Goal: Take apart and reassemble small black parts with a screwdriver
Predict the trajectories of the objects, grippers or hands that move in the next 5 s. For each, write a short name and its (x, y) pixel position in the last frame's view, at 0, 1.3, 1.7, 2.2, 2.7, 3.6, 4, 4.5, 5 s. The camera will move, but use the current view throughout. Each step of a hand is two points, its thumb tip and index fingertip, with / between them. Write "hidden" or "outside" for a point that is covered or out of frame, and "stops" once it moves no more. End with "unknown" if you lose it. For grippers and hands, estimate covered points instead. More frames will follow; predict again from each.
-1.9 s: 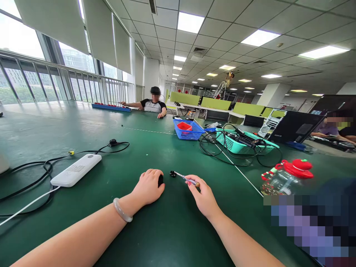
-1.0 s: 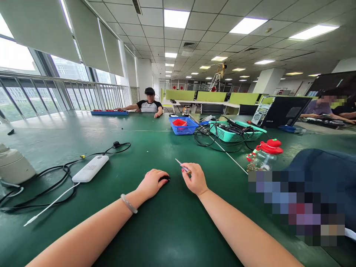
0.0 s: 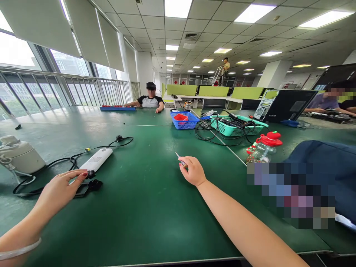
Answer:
small clear-handled screwdriver: (182, 162) (182, 162) (182, 162) (182, 163) (176, 168) (180, 173) (177, 175) (176, 178) (177, 175)
black plastic housing: (82, 191) (69, 208) hidden hidden hidden hidden hidden hidden hidden
black plastic housing: (96, 185) (96, 185) (100, 183) (95, 183) (121, 173) (168, 165) stops
left hand: (85, 172)/(86, 173) (78, 197)/(69, 208) (103, 180)/(99, 176) (103, 178)/(98, 176) (125, 174)/(125, 169) (171, 169)/(172, 157) (171, 169)/(173, 161) stops
right hand: (181, 164)/(177, 161) (181, 164)/(178, 161) (181, 164)/(179, 161) (181, 164)/(178, 162) (174, 170)/(172, 167) (179, 172)/(176, 174) (177, 176)/(175, 178) (174, 182)/(175, 183) (175, 176)/(174, 178)

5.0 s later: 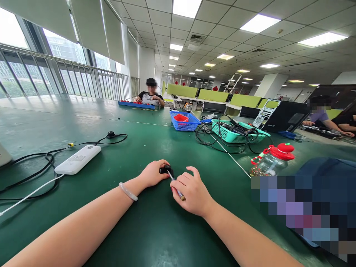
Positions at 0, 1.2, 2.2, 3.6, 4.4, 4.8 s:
small clear-handled screwdriver: (176, 186) (188, 178) (183, 183) (186, 175) (196, 166) (207, 165)
left hand: (168, 176)/(170, 167) (167, 178)/(171, 167) (167, 177)/(170, 166) (168, 175)/(170, 167) (157, 160)/(162, 152) (159, 165)/(164, 163)
right hand: (174, 187)/(173, 189) (185, 173)/(182, 180) (178, 181)/(176, 186) (182, 173)/(177, 174) (193, 165)/(188, 164) (207, 160)/(201, 167)

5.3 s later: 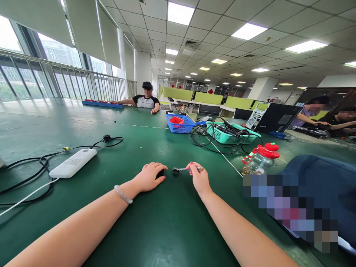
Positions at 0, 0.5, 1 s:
black plastic housing: (160, 174) (167, 178) (145, 192)
left hand: (165, 177)/(168, 169) (171, 180)/(174, 175) (148, 195)/(152, 189)

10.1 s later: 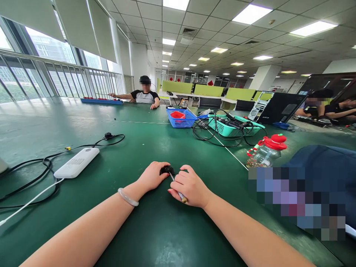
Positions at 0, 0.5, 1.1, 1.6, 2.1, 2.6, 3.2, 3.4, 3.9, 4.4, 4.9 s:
small clear-handled screwdriver: (179, 190) (179, 190) (179, 186) (178, 189) (180, 183) (190, 171) (190, 173) (189, 174) (181, 191) (181, 182) (182, 187)
right hand: (170, 189)/(175, 191) (170, 188)/(176, 190) (172, 183)/(176, 186) (170, 188)/(175, 190) (173, 179)/(176, 184) (184, 165)/(182, 175) (184, 164)/(185, 177) (182, 167)/(184, 180) (170, 187)/(174, 193) (173, 177)/(174, 188) (173, 182)/(175, 189)

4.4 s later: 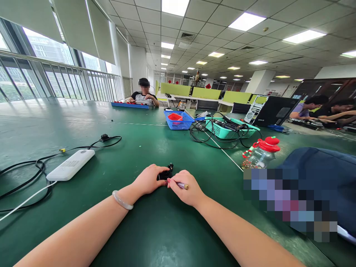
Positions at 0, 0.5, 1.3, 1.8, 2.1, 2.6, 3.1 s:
small clear-handled screwdriver: (177, 184) (178, 189) (184, 177) (185, 169) (181, 172) (178, 177) (189, 169)
small black and metal insert: (171, 167) (171, 167) (171, 167) (171, 167) (171, 167) (164, 173) hidden
left hand: (167, 180)/(170, 169) (165, 180)/(169, 170) (159, 168)/(162, 158) (166, 173)/(168, 163) (167, 179)/(170, 172) (166, 174)/(167, 165) (169, 180)/(165, 177)
right hand: (169, 179)/(170, 190) (168, 184)/(170, 191) (177, 176)/(172, 175) (181, 166)/(175, 166) (176, 169)/(172, 168) (172, 174)/(168, 179) (185, 162)/(178, 171)

